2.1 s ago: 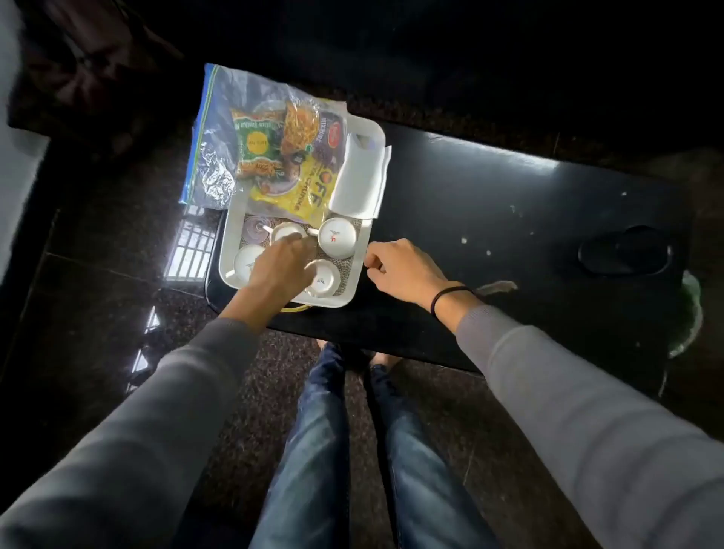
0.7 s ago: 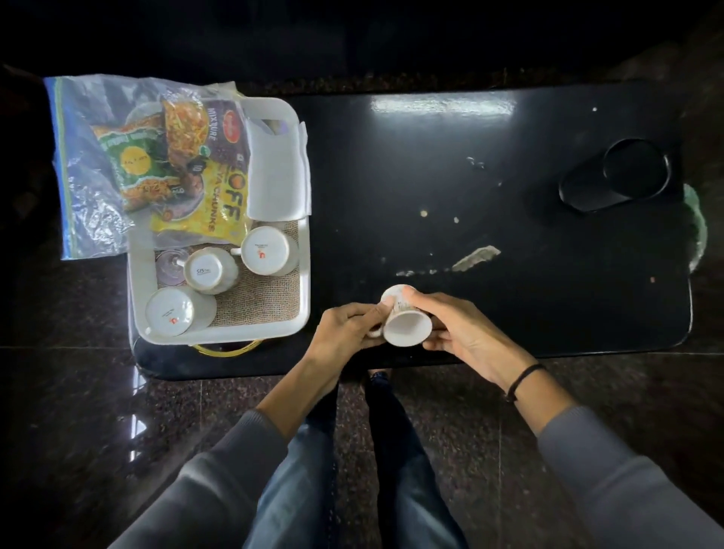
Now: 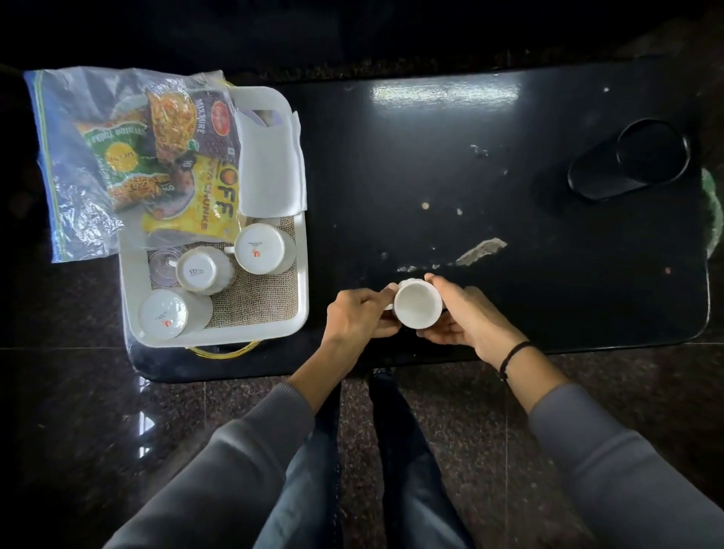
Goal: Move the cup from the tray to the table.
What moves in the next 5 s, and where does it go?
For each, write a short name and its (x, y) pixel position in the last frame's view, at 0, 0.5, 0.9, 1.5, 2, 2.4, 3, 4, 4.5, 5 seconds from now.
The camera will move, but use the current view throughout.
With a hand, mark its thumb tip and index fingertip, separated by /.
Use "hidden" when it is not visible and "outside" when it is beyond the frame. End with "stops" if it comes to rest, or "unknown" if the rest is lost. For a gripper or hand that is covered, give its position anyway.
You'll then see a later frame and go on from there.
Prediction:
small patterned white teacup: (204, 271) (204, 271) (204, 271) (211, 262) (184, 256) (266, 224) (506, 267) (497, 302) (489, 302) (489, 302)
left hand: (396, 284)/(393, 302) (336, 273)/(339, 285) (211, 301)/(207, 284) (220, 284)/(186, 240) (205, 274)/(157, 239) (283, 238)/(246, 213) (471, 263)/(469, 252) (439, 258)/(452, 260) (327, 253)/(331, 233) (277, 269)/(261, 218)
right hand: (425, 273)/(425, 301) (386, 249)/(402, 268) (241, 286)/(257, 293) (223, 293)/(237, 299) (220, 257)/(233, 270) (291, 193)/(291, 218) (500, 274)/(522, 246) (469, 316)/(512, 276) (367, 245)/(373, 230) (295, 255)/(298, 244)

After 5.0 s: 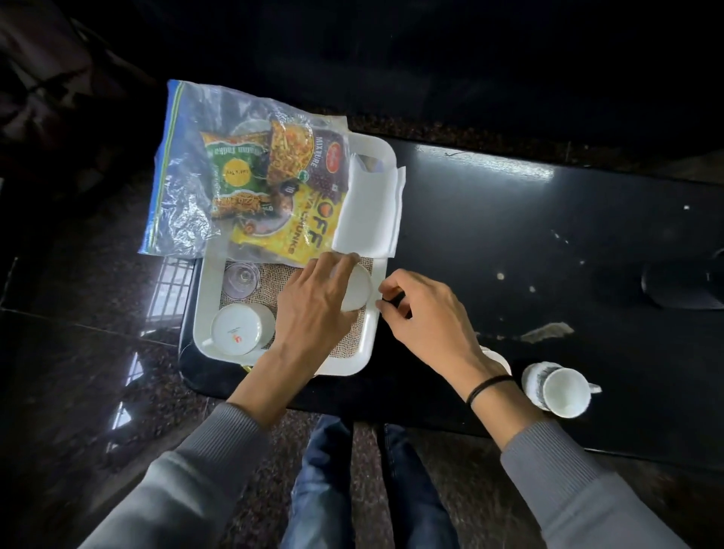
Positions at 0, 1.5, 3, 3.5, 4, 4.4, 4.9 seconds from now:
plain white mug: (354, 286) (495, 314) (489, 311) stops
plain white mug: (242, 328) (242, 328) hidden (249, 322) (321, 292) (506, 311) (624, 328)
left hand: (355, 309)/(353, 258) (475, 300)/(476, 295) (281, 300)/(282, 281) (270, 337)/(253, 289) (327, 280)/(325, 274) (511, 320)/(486, 290) (535, 344)/(530, 300)
right hand: (380, 301)/(384, 291) (500, 282)/(485, 302) (293, 289)/(306, 293) (268, 309)/(281, 315) (344, 261)/(337, 281) (514, 294)/(496, 292) (579, 331)/(617, 293)

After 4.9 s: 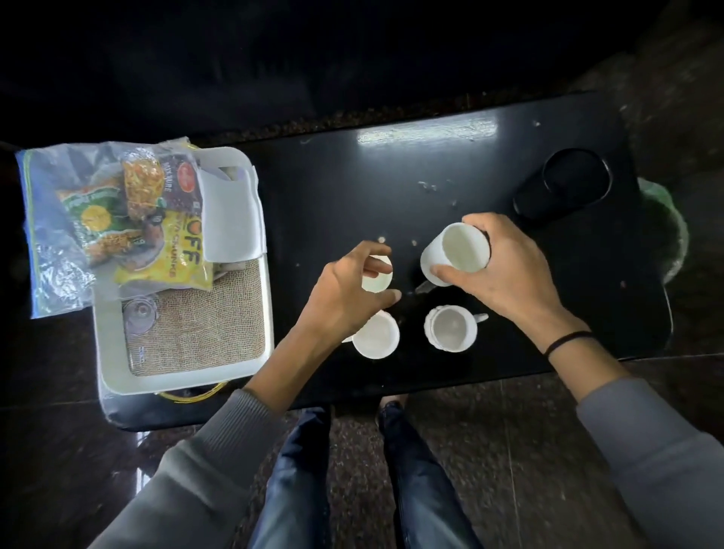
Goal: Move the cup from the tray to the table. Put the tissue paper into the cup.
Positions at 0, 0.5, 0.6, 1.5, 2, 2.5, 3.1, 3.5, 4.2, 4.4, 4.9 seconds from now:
plain white mug: (457, 254) (443, 274) (442, 273) (436, 284) stops
white tissue paper: (232, 215) (232, 215) (232, 215) (232, 215) (232, 215) (231, 207) (162, 227) (203, 221) (283, 204) (335, 195) (487, 208)
left hand: (398, 293)/(388, 253) (397, 289)/(388, 261) (396, 289)/(386, 262) (295, 265)/(287, 241) (218, 228)/(178, 203) (221, 216)/(212, 214) (160, 227)/(166, 237) (160, 200)/(188, 206) (256, 211)/(261, 213) (305, 200)/(310, 198) (436, 199)/(452, 185)
right hand: (434, 268)/(463, 224) (435, 302)/(443, 250) (433, 303)/(443, 249) (300, 249)/(309, 226) (218, 221)/(225, 202) (223, 221)/(233, 205) (209, 226)/(229, 168) (213, 209)/(220, 211) (293, 202)/(297, 192) (346, 195)/(343, 185) (491, 208)/(483, 189)

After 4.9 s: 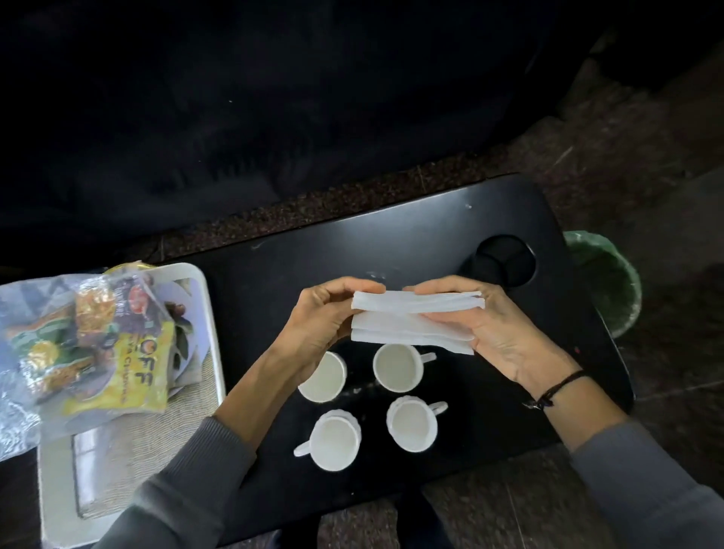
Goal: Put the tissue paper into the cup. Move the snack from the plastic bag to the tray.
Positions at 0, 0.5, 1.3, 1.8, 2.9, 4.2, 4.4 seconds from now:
white tissue paper: (414, 318) (494, 293) (525, 253) (520, 251) (494, 256) hidden hidden
clear zip bag with blue seal: (79, 351) (79, 351) (79, 351) (79, 351) (79, 351) (85, 338) (67, 340)
green snack packet: (45, 357) (45, 357) (45, 357) (45, 357) (45, 357) (45, 357) (8, 345)
yellow soya chunks packet: (122, 371) (122, 371) (122, 371) (122, 371) (122, 371) (122, 371) (112, 401)
left hand: (373, 304)/(384, 293) (436, 284)/(436, 268) (452, 272)/(446, 257) (461, 269)/(457, 255) (306, 325)/(309, 310) outside outside
right hand: (423, 311)/(414, 293) (506, 293)/(505, 275) (545, 248)/(550, 253) (518, 248)/(536, 240) (313, 321)/(320, 316) (14, 395)/(30, 389) outside

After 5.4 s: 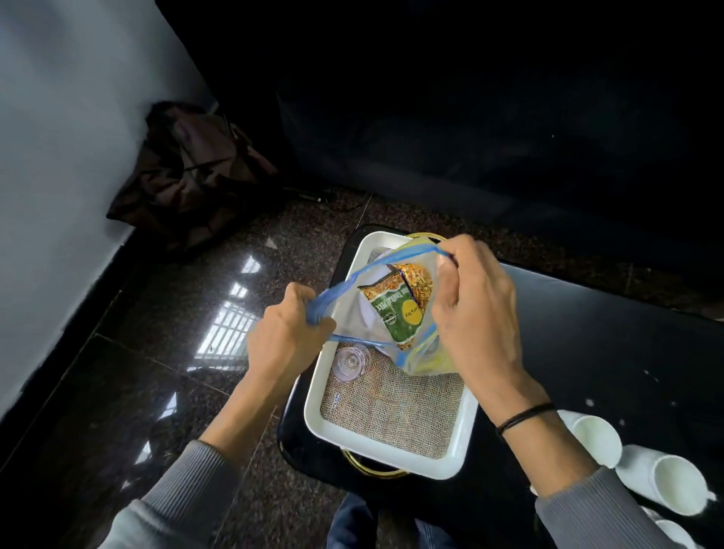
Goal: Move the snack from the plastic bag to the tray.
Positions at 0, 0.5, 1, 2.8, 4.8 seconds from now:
clear zip bag with blue seal: (387, 306) (393, 312) (405, 312) (416, 336) (407, 380)
green snack packet: (397, 308) (405, 310) hidden (430, 331) (439, 275)
maroon mixture snack packet: (416, 280) (389, 295) (357, 312) (366, 378) (363, 407)
yellow soya chunks packet: (428, 353) (410, 272) (410, 278) (357, 298) (375, 335)
left hand: (325, 320)/(309, 295) (390, 281)/(371, 295) (454, 364)/(427, 374) (356, 325)/(363, 336) (362, 350)/(364, 356)
right hand: (448, 258)/(443, 257) (439, 254)/(431, 240) (429, 300)/(405, 296) (435, 340)/(440, 314) (503, 370)/(503, 361)

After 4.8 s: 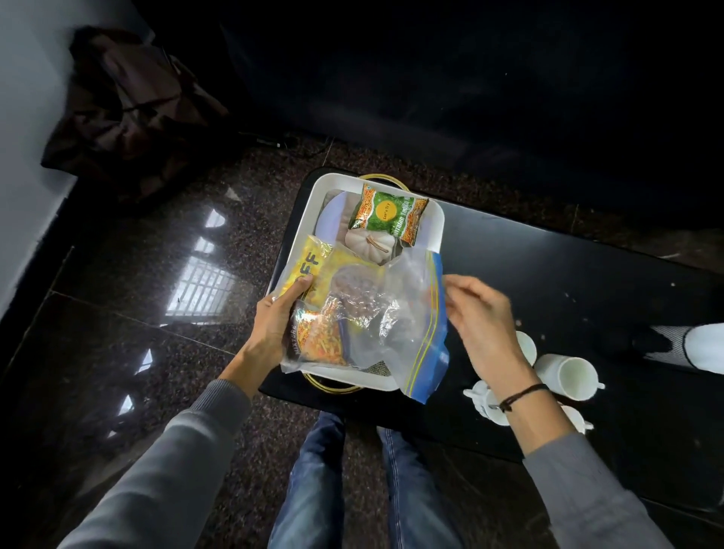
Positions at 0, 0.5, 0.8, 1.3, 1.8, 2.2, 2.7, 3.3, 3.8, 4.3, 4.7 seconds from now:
clear zip bag with blue seal: (364, 315) (381, 308) (389, 312) (404, 299) (398, 312) (367, 311) (348, 335) (336, 348) (348, 341) (373, 336) (362, 328)
maroon mixture snack packet: (319, 335) (347, 325) (365, 319) (395, 308) (417, 289) (479, 271) (453, 249) (380, 255) stops
yellow soya chunks packet: (334, 275) (345, 267) (353, 270) (355, 267) (339, 291) (325, 299) (313, 320) (301, 328) (313, 324) (339, 316) (378, 301)
left hand: (315, 284)/(318, 290) (322, 281)/(329, 290) (336, 289)/(338, 293) (336, 286)/(343, 288) (336, 311)/(336, 304) (306, 320)/(304, 310) (284, 330)/(275, 321) (273, 330)/(267, 323) (282, 335)/(276, 328) (302, 284)/(332, 289) (287, 276)/(308, 283)

